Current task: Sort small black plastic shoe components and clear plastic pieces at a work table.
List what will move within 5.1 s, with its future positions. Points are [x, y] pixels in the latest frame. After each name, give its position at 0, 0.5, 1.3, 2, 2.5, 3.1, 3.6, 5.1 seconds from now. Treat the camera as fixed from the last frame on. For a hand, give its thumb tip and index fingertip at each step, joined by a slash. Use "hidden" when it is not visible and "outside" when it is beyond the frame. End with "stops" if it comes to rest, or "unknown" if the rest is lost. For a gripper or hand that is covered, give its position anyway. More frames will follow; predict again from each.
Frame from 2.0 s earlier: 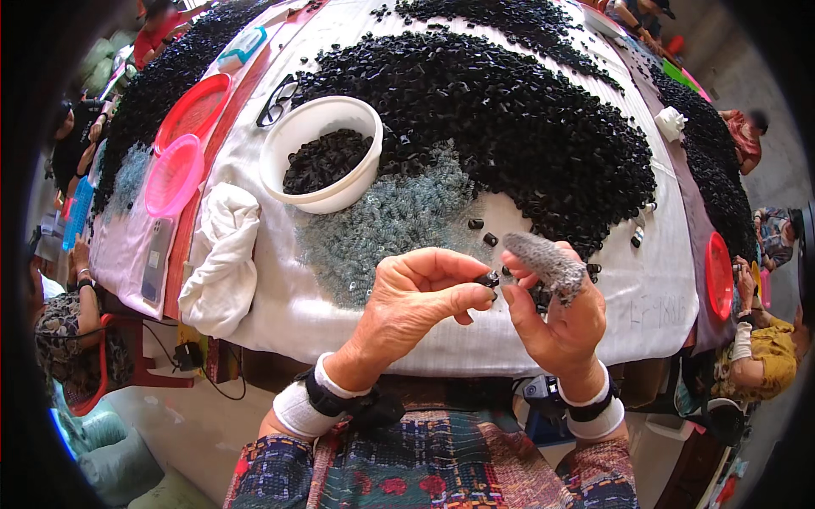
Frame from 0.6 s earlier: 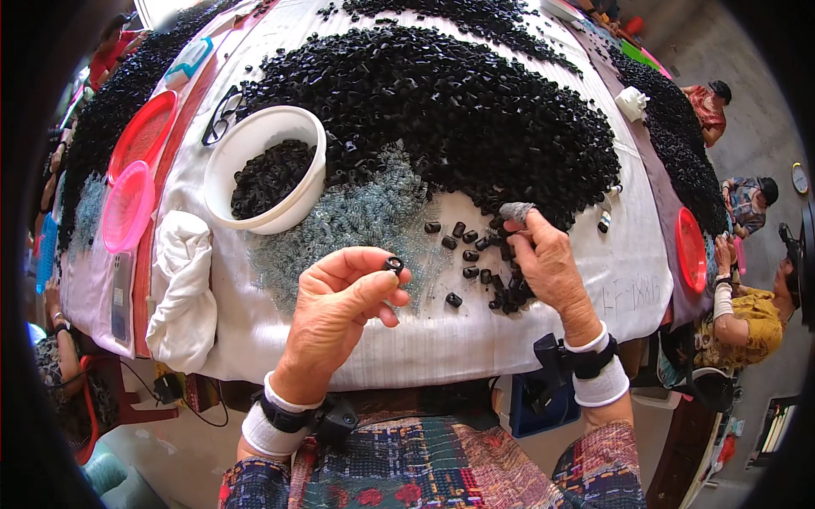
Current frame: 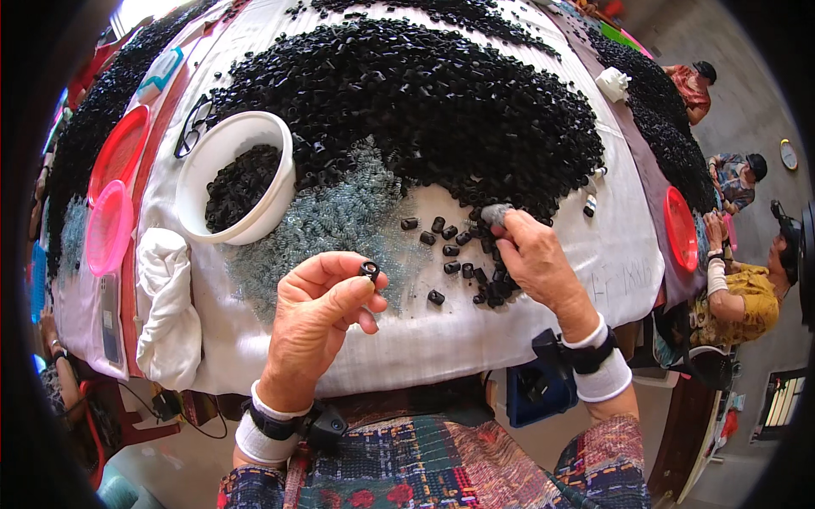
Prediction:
small black plastic piece: [369, 270] [372, 271] [402, 279] [433, 301] [429, 296] [419, 284] [413, 279] [422, 293]
left hand: [357, 281]/[362, 263] [360, 283]/[364, 265] [391, 290]/[394, 273] [433, 317]/[427, 295] [429, 314]/[425, 295] [419, 295]/[416, 283] [404, 290]/[409, 286] [407, 303]/[416, 294]
right hand: [506, 236]/[497, 219] [504, 276]/[505, 273] [494, 289]/[488, 277] [460, 309]/[444, 290] [442, 291]/[429, 269] [436, 281]/[432, 261] [407, 315]/[414, 256] [415, 313]/[419, 275]

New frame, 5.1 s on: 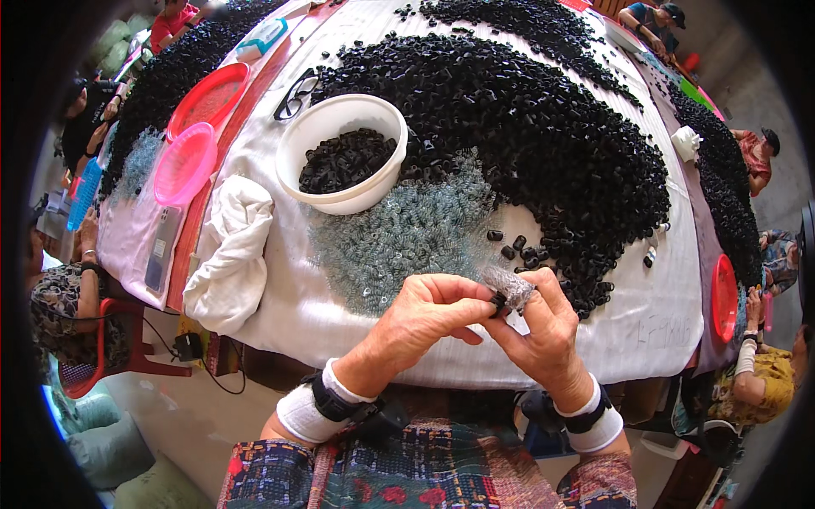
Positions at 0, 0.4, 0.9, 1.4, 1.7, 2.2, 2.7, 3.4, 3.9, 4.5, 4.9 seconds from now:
small black plastic piece: [498, 299] [492, 282] hidden hidden hidden hidden hidden hidden hidden hidden hidden
small black plastic piece: hidden hidden hidden [547, 301] [507, 295] [466, 284] [497, 300] [481, 282] [458, 279] [472, 282] [493, 283]
left hand: [484, 305]/[492, 300] [483, 293]/[494, 294] [331, 162]/[365, 159] [463, 275]/[470, 271] [505, 306]/[506, 295] [459, 287]/[465, 275] [494, 310]/[494, 297] [469, 288]/[481, 273] [449, 282]/[460, 270] [459, 287]/[471, 275] [484, 293]/[489, 280]
right hand: [485, 318]/[501, 282] [487, 329]/[507, 270] [565, 285]/[563, 273] [536, 303]/[543, 277] [514, 323]/[528, 279] [527, 295]/[523, 281] [521, 307]/[521, 287] [571, 259]/[572, 232] [583, 267]/[579, 246] [544, 256]/[546, 247] [546, 258]/[552, 236]

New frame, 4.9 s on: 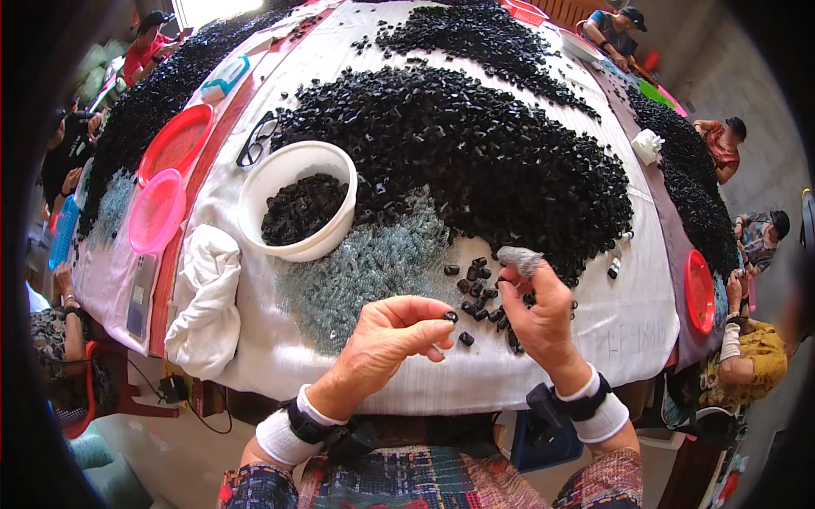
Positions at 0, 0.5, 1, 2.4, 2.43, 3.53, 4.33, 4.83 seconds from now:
small black plastic piece: [451, 316] [462, 316] [458, 313] [466, 333] [465, 334] hidden hidden hidden
left hand: [443, 326]/[447, 313] [458, 328]/[459, 312] [451, 321]/[455, 317] [451, 329]/[467, 331] [453, 332]/[468, 333] [352, 261]/[368, 255] [451, 267]/[463, 266] [397, 283]/[414, 277]
right hand: [505, 284]/[508, 263] [473, 315]/[482, 291] [465, 324]/[470, 294] [454, 346]/[467, 326] [454, 348]/[465, 326] [500, 287]/[499, 264] [473, 279]/[485, 261] [501, 274]/[492, 260]

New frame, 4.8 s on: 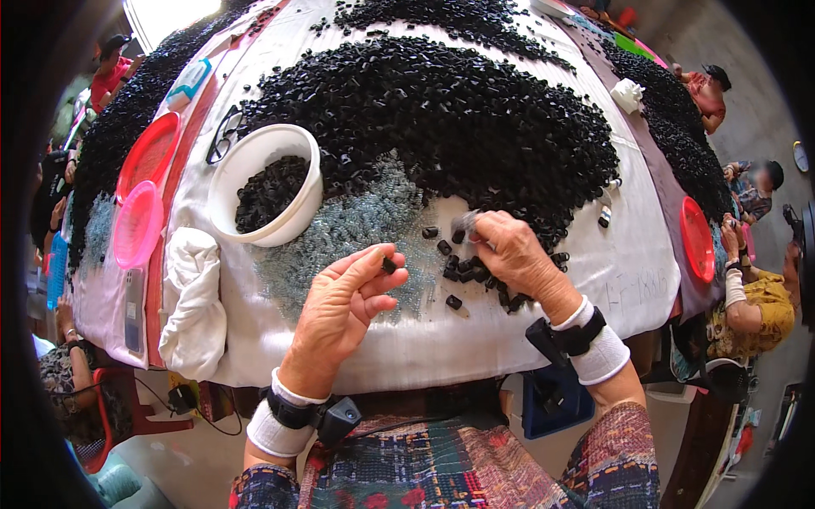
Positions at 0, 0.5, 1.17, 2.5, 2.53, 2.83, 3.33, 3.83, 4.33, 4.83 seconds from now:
small black plastic piece: [388, 265] [388, 275] [395, 281] [438, 304] [438, 304] [433, 301] [403, 285] [405, 287] [404, 288] [395, 285]
left hand: [371, 254]/[389, 247] [379, 274]/[391, 260] [391, 285]/[398, 271] [436, 317]/[433, 299] [438, 317]/[434, 299] [436, 314]/[429, 295] [405, 298]/[400, 283] [403, 296]/[399, 282] [403, 298]/[399, 286] [395, 295]/[390, 282]
right hand: [484, 235]/[472, 221] [515, 229]/[505, 206] [515, 220]/[510, 207] [452, 298]/[460, 224] [450, 299]/[457, 226] [444, 303]/[451, 240] [496, 223]/[487, 197] [480, 229]/[469, 219] [477, 230]/[467, 220] [459, 233]/[453, 226]

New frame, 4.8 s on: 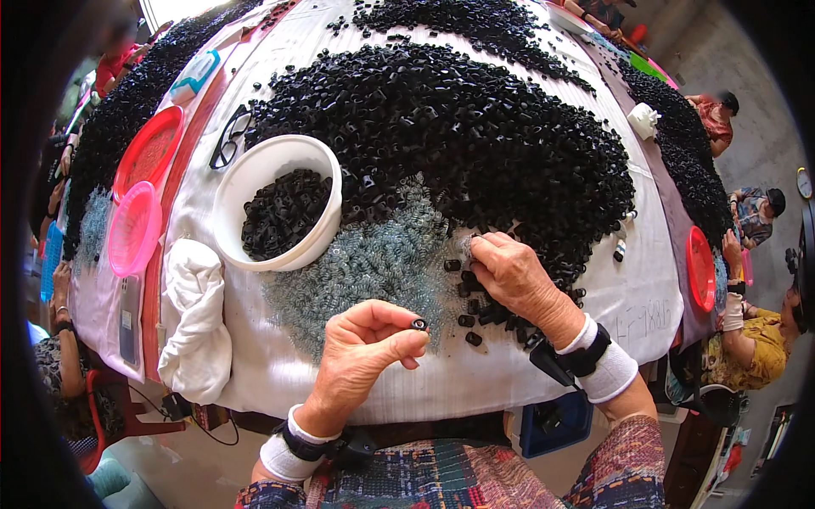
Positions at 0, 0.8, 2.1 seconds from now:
small black plastic piece: [419, 324] [423, 326] [443, 329]
left hand: [420, 335]/[414, 320] [424, 338]/[419, 325] [447, 339]/[439, 325]
right hand: [479, 263]/[474, 256] [482, 258]/[485, 251] [454, 324]/[460, 296]

